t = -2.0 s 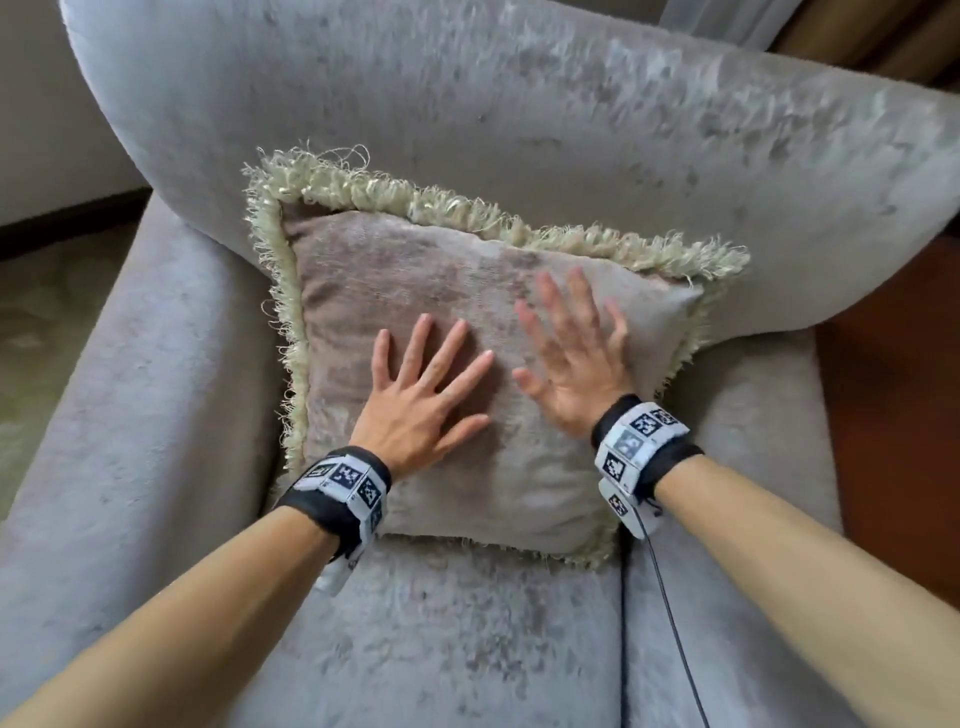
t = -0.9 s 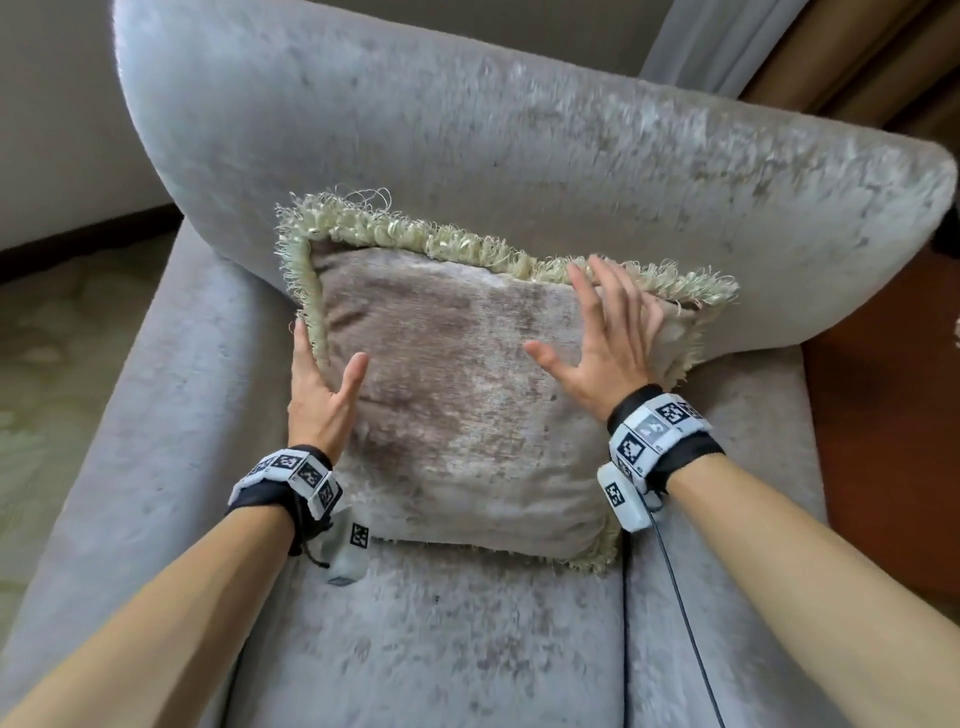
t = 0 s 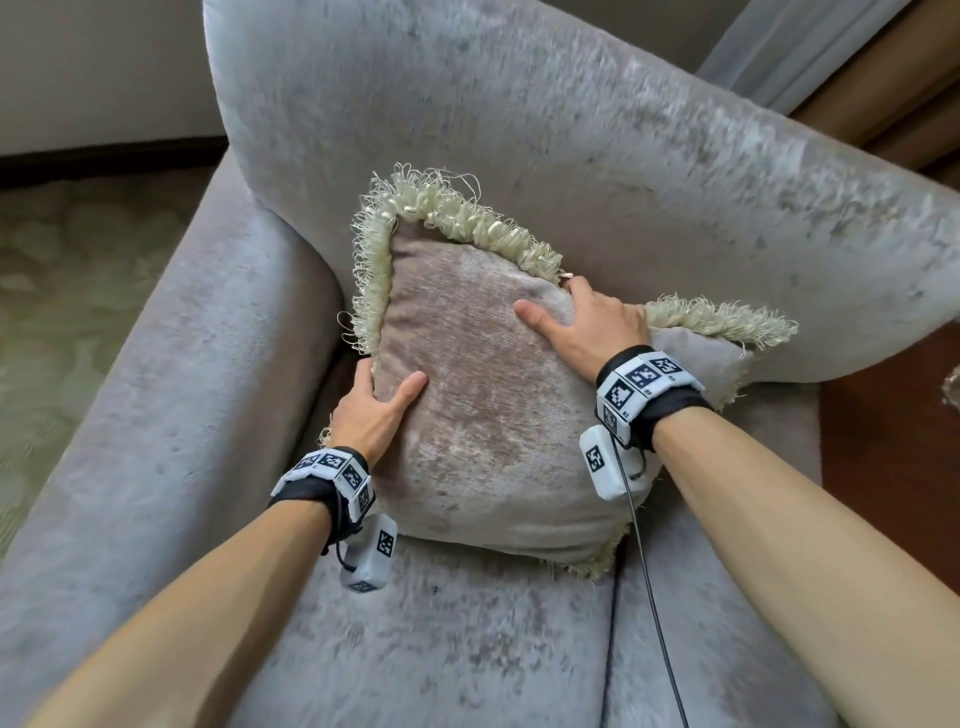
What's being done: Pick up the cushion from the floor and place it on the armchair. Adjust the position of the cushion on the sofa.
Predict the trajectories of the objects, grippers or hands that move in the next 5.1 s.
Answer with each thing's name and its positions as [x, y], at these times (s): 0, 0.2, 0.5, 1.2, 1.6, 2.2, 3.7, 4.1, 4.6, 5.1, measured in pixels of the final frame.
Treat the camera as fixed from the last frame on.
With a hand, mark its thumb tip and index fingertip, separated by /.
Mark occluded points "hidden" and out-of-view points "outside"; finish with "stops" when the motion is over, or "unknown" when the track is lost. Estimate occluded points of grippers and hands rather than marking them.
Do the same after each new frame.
fringed velvet cushion: [510, 398] [528, 408] [562, 399] [532, 396] [544, 373] [567, 389] [567, 389] [567, 389] hidden hidden
left hand: [424, 373]/[398, 367] [453, 383]/[427, 374] [523, 349]/[483, 349] [574, 298]/[492, 281] [559, 286]/[477, 269] [572, 287]/[482, 205] unknown
right hand: [521, 303]/[565, 293] [554, 323]/[601, 313] [652, 299]/[690, 301] [696, 313]/[690, 352] [693, 292]/[710, 322] [719, 328]/[767, 314] unknown

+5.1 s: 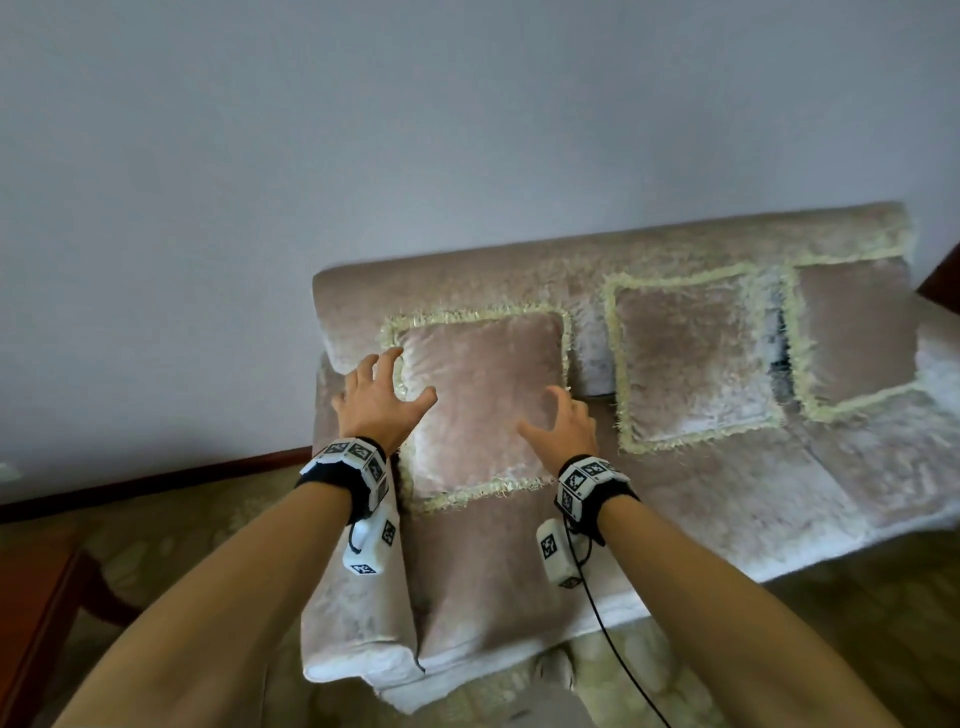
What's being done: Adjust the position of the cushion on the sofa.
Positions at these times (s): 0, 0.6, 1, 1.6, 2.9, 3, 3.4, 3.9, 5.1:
fringed velvet cushion: [480, 405] [480, 405] [480, 405] [483, 395] [465, 386] [464, 383] [469, 375] [468, 377] [470, 392]
left hand: [431, 387]/[399, 351] [508, 326]/[485, 303] [499, 334]/[486, 308] [512, 340]/[487, 316] [464, 314]/[427, 332] [457, 312]/[420, 333] [448, 310]/[417, 335] [444, 326]/[408, 339] [510, 290]/[483, 265]
right hand: [523, 424]/[546, 389] [565, 365]/[580, 353] [555, 375]/[568, 367] [531, 362]/[559, 374] [489, 321]/[515, 320] [483, 317]/[511, 312] [475, 310]/[503, 301] [474, 315]/[502, 309] [569, 310]/[587, 281]

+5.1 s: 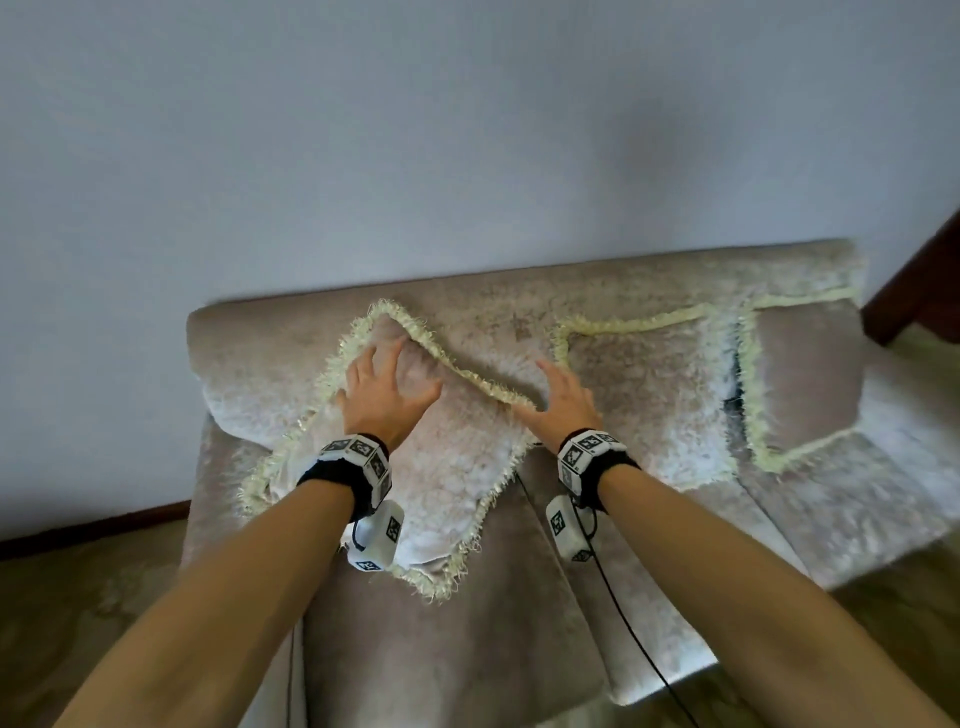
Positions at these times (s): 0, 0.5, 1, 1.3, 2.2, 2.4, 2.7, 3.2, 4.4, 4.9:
fringed velvet cushion: [653, 398] [653, 398] [653, 398] [653, 398] [653, 398] [653, 398] [653, 391] [646, 401] [651, 379] [640, 376]
left hand: [437, 379]/[401, 340] [604, 413]/[568, 371] [746, 424]/[707, 384] [768, 401]/[729, 367] [707, 341]/[685, 323] [693, 339]/[670, 318] [686, 340]/[653, 322] [687, 353]/[630, 347] [661, 336]/[610, 356] [651, 324]/[594, 353]
right hand: [514, 403]/[537, 361] [655, 441]/[685, 408] [824, 459]/[849, 429] [840, 445]/[862, 418] [764, 379]/[768, 363] [740, 375]/[745, 363] [714, 373]/[723, 371] [700, 374]/[704, 372] [681, 343]/[675, 317] [663, 338]/[659, 312]

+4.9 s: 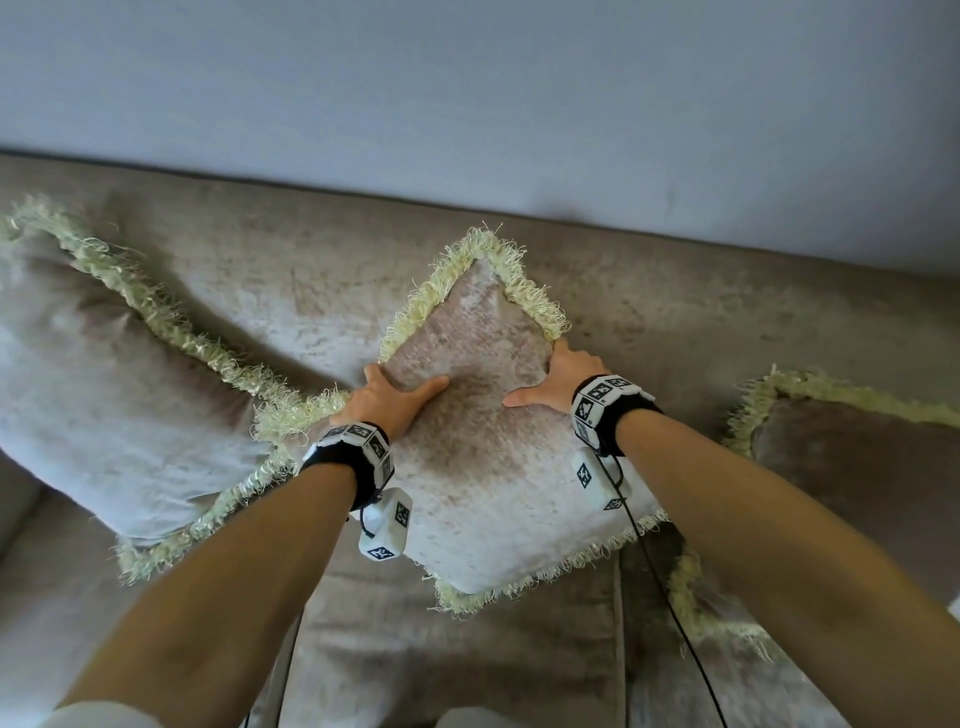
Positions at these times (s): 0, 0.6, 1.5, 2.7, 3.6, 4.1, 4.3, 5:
fringed velvet cushion: [855, 488] [855, 488] [855, 488] [855, 488] [855, 488] [855, 488] [855, 488] [882, 508]
left hand: [454, 372]/[383, 375] [455, 382]/[381, 353] [431, 474]/[376, 391] outside outside outside outside outside/[912, 405]
right hand: [501, 397]/[559, 341] [501, 403]/[554, 348] [564, 498]/[614, 427] outside outside outside outside outside

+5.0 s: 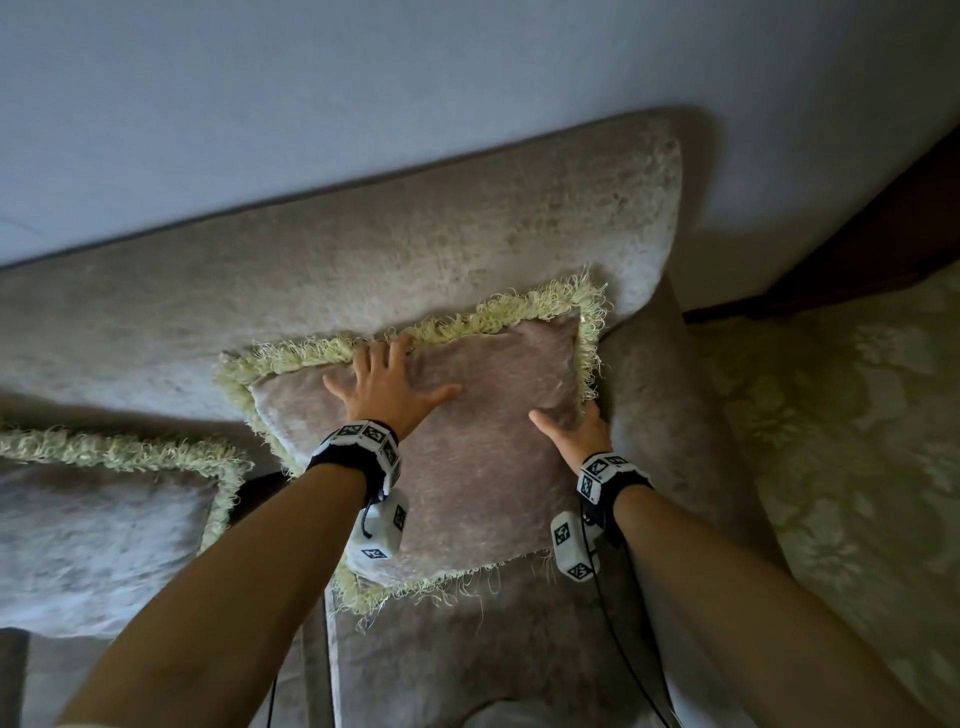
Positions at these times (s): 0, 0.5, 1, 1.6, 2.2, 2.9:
fringed velvet cushion: [447, 443] [443, 450] [416, 437] [410, 426] [406, 427] [409, 448]
left hand: [460, 384]/[407, 333] [444, 398]/[381, 387] [358, 379]/[312, 411] [339, 380]/[300, 409] [357, 385]/[317, 404] [313, 390]/[257, 363]
right hand: [526, 410]/[582, 400] [502, 402]/[548, 397] [414, 347]/[476, 331] [398, 344]/[481, 309] [413, 351]/[491, 322] [414, 360]/[486, 293]

